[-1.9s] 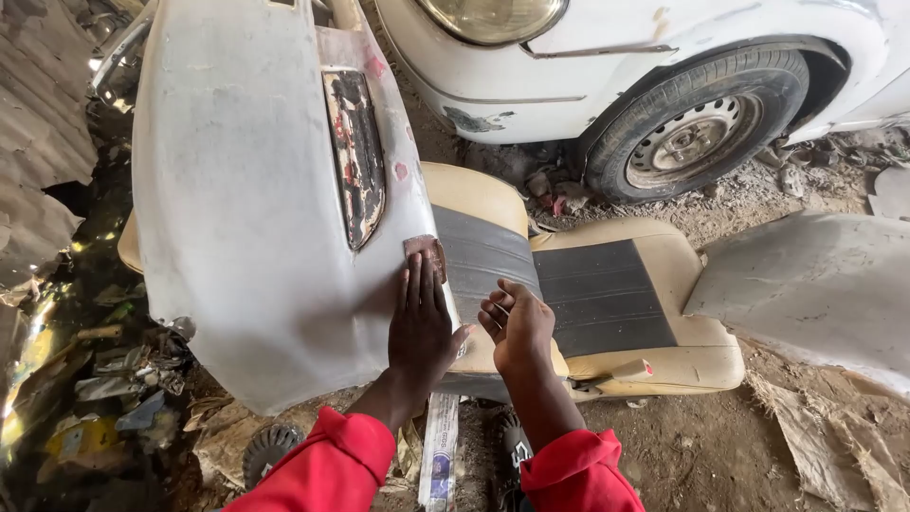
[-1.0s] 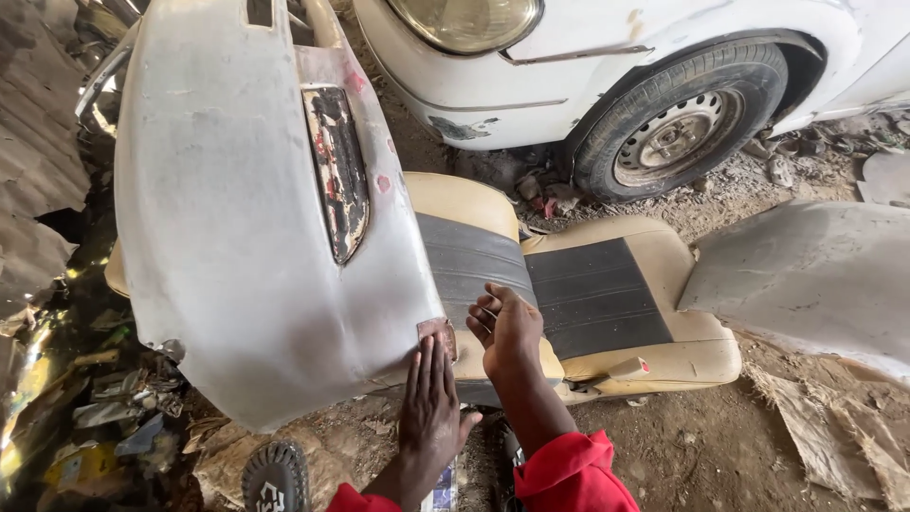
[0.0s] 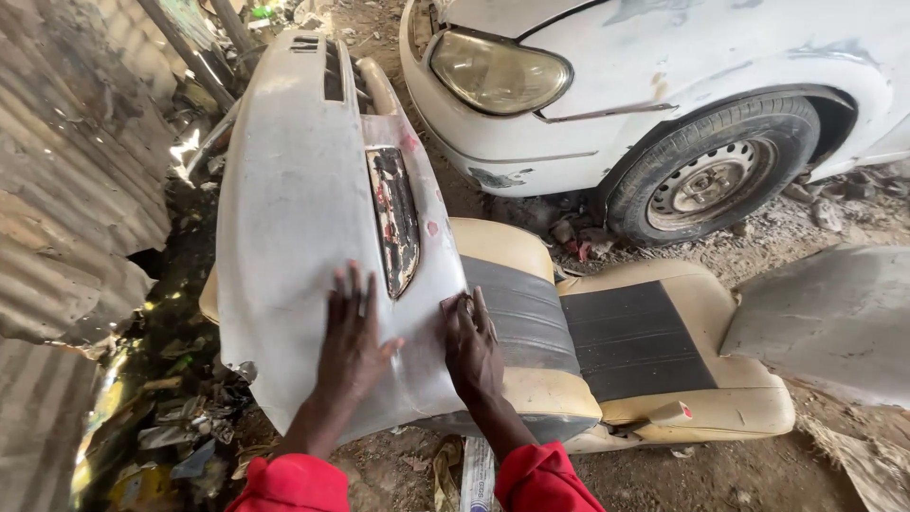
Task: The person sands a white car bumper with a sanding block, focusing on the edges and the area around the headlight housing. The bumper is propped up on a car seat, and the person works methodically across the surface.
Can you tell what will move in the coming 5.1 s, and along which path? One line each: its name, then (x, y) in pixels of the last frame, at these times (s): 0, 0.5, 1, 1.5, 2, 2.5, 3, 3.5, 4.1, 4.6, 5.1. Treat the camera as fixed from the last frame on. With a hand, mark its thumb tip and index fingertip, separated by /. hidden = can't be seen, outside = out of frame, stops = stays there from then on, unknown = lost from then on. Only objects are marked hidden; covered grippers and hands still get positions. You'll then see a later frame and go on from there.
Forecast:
small brown sanding block: (455, 310) (473, 364) (484, 367) (481, 358) (483, 348) (476, 326) (473, 321) (468, 305) hidden hidden (425, 379)
left hand: (404, 345)/(371, 275) (398, 361)/(332, 264) (386, 362)/(337, 262) (391, 360)/(341, 262) (390, 361)/(341, 262) (392, 359)/(325, 268) (383, 362)/(325, 269) (376, 359)/(327, 271) (356, 362)/(323, 275) (361, 360)/(318, 274) (370, 354)/(321, 272)
right hand: (453, 325)/(457, 296) (486, 388)/(475, 350) (492, 388)/(485, 353) (484, 379)/(489, 344) (490, 371)/(489, 333) (474, 339)/(478, 311) (471, 335)/(476, 307) (465, 323)/(470, 294) (459, 355)/(452, 329) (453, 390)/(417, 363) (459, 405)/(416, 372)

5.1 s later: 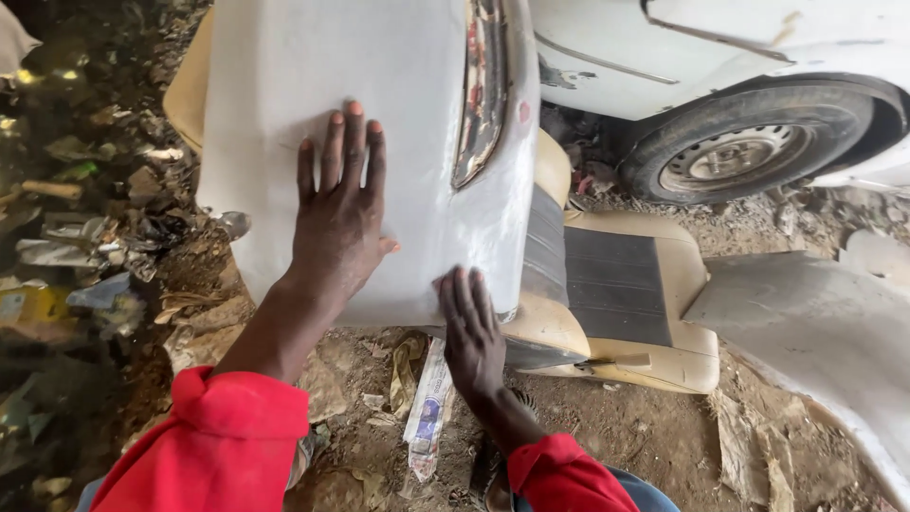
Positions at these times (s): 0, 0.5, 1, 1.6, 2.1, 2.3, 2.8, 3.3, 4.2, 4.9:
white car bumper with chipped light housing: (373, 88) (373, 88) (373, 88) (373, 88) (373, 88) (373, 57) (377, 45) outside outside outside
small brown sanding block: (449, 290) (479, 304) (480, 313) (479, 312) (501, 312) (505, 308) (577, 328) (540, 295) (586, 273) (603, 271)
left hand: (399, 249)/(375, 124) (411, 250)/(385, 124) (422, 249)/(383, 128) (422, 250)/(385, 130) (453, 223)/(398, 157) (435, 275)/(441, 298) (412, 279)/(431, 298) (420, 227)/(416, 221) (471, 207)/(449, 205) (483, 215)/(477, 227)
right hand: (476, 325)/(446, 283) (460, 325)/(484, 301) (459, 334)/(483, 309) (437, 314)/(475, 302) (473, 313)/(505, 300) (479, 308)/(527, 299) (591, 306)/(581, 317) (573, 277)/(552, 283) (616, 260)/(598, 269) (634, 258)/(617, 259)

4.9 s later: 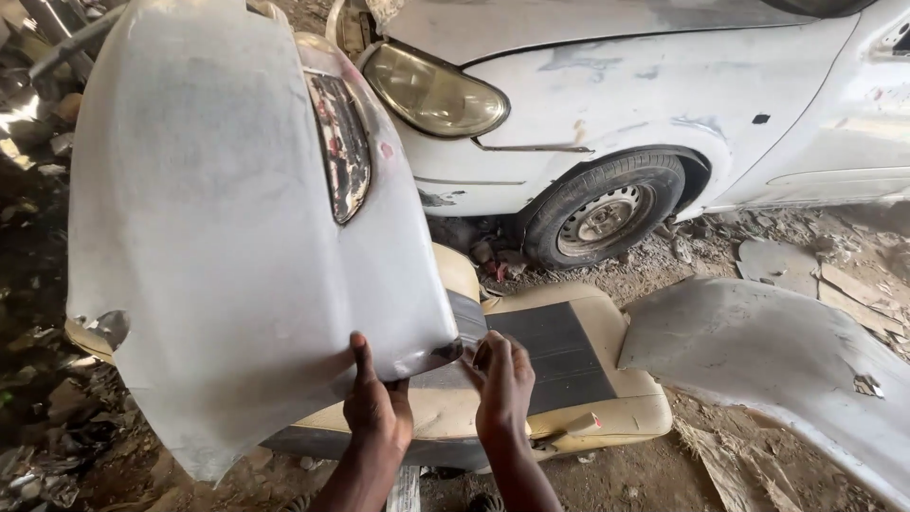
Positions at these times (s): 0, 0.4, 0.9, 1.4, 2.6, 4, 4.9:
white car bumper with chipped light housing: (253, 164) (265, 161) (231, 154) (243, 164) (256, 173) (265, 181) (384, 246)
small brown sanding block: (476, 356) (455, 352) (448, 331) (447, 344) (446, 342) (462, 333) (451, 328)
left hand: (355, 340)/(367, 349) (370, 331)/(394, 352) (349, 331)/(387, 327) (354, 331)/(385, 340) (356, 330)/(382, 332) (355, 341)/(384, 335) (380, 331)/(433, 319)
right hand: (494, 337)/(487, 341) (434, 365)/(467, 327) (423, 364)/(438, 331) (424, 382)/(438, 344) (431, 380)/(438, 344) (442, 370)/(458, 331) (426, 358)/(443, 325)

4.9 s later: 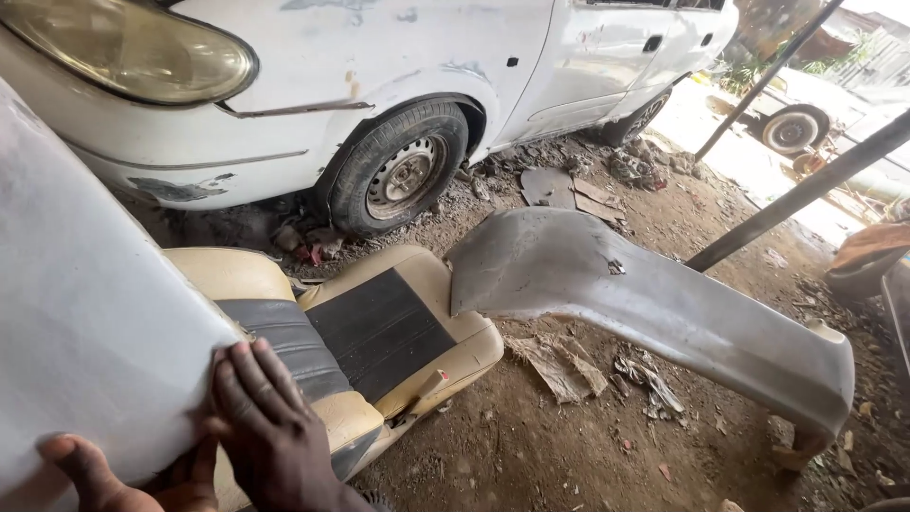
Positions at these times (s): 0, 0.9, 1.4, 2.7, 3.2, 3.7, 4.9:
white car bumper with chipped light housing: (64, 284) outside outside outside outside outside outside
small brown sanding block: (227, 364) (241, 384) (259, 349) (318, 355) (286, 349) (222, 395) (255, 352)
left hand: (112, 406)/(198, 360) (82, 429)/(167, 385) (72, 426)/(147, 408) (29, 416)/(111, 406) (27, 401)/(110, 393) (66, 434)/(142, 400) (68, 430)/(137, 408)
right hand: (199, 418)/(213, 364) (230, 448)/(232, 391) (248, 392)/(252, 345) (345, 344)/(318, 339) (294, 378)/(285, 339) (215, 460)/(217, 394) (273, 395)/(250, 352)

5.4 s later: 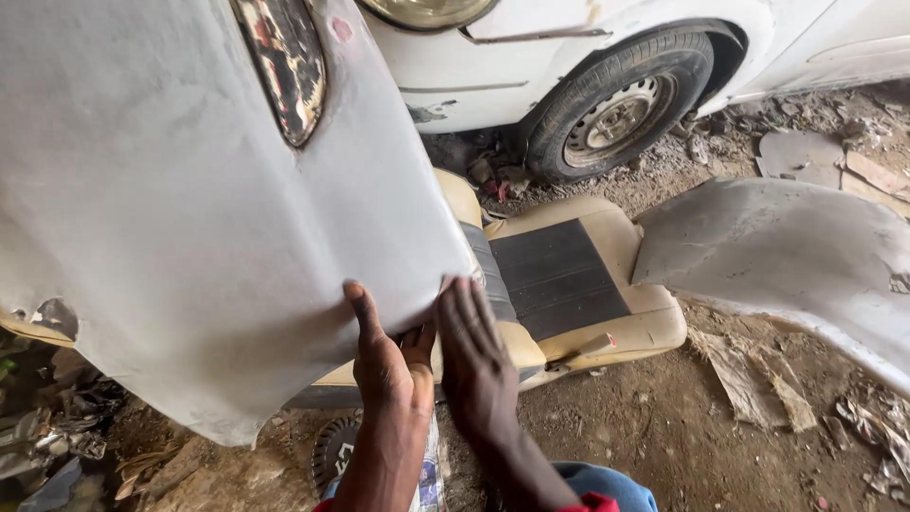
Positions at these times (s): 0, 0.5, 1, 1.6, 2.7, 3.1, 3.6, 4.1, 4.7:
white car bumper with chipped light housing: (178, 102) (166, 102) (165, 102) (164, 91) (165, 98) (168, 99) (160, 91) (181, 106) (162, 98)
small brown sanding block: (452, 292) (461, 285) (455, 290) (439, 302) (449, 286) (463, 277) (453, 296) (443, 294) (444, 306)
left hand: (347, 290)/(378, 288) (345, 291)/(375, 291) (345, 293)/(380, 290) (352, 290)/(398, 293) (348, 288)/(389, 289) (347, 292)/(375, 291) (343, 296)/(380, 298) (343, 294)/(377, 292) (350, 294)/(388, 300)
right hand: (464, 338)/(443, 293) (459, 327)/(465, 277) (464, 339)/(445, 296) (435, 353)/(433, 305) (453, 329)/(439, 289) (462, 317)/(461, 277) (449, 336)/(453, 295) (436, 337)/(432, 296) (432, 347)/(436, 303)

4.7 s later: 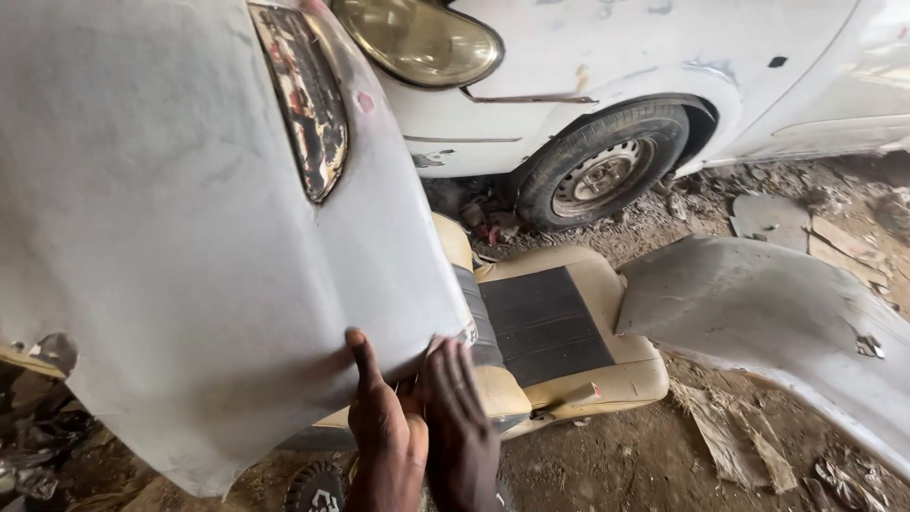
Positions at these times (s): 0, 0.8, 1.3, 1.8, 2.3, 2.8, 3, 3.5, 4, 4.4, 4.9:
white car bumper with chipped light housing: (192, 142) (196, 145) (197, 142) (193, 139) (193, 138) (195, 140) (188, 140) (189, 143) (195, 143) (198, 138) (211, 151)
small brown sanding block: (439, 351) (431, 357) (469, 322) (448, 348) (436, 352) (465, 322) (430, 355) (450, 337) (462, 327) (494, 337) (493, 342)
left hand: (349, 335)/(384, 342) (349, 335)/(383, 343) (353, 335)/(379, 341) (348, 335)/(382, 347) (348, 328)/(380, 336) (347, 335)/(370, 338) (347, 336)/(384, 348) (344, 337)/(373, 338) (345, 338)/(367, 343) (343, 342)/(350, 330) (340, 338)/(352, 324)
right hand: (425, 392)/(432, 348) (423, 400)/(424, 364) (460, 356)/(465, 317) (450, 394)/(448, 346) (432, 390)/(430, 352) (454, 353)/(460, 319) (431, 400)/(424, 360) (469, 387)/(446, 337) (473, 372)/(465, 324) (510, 334)/(493, 324) (513, 338)/(494, 327)

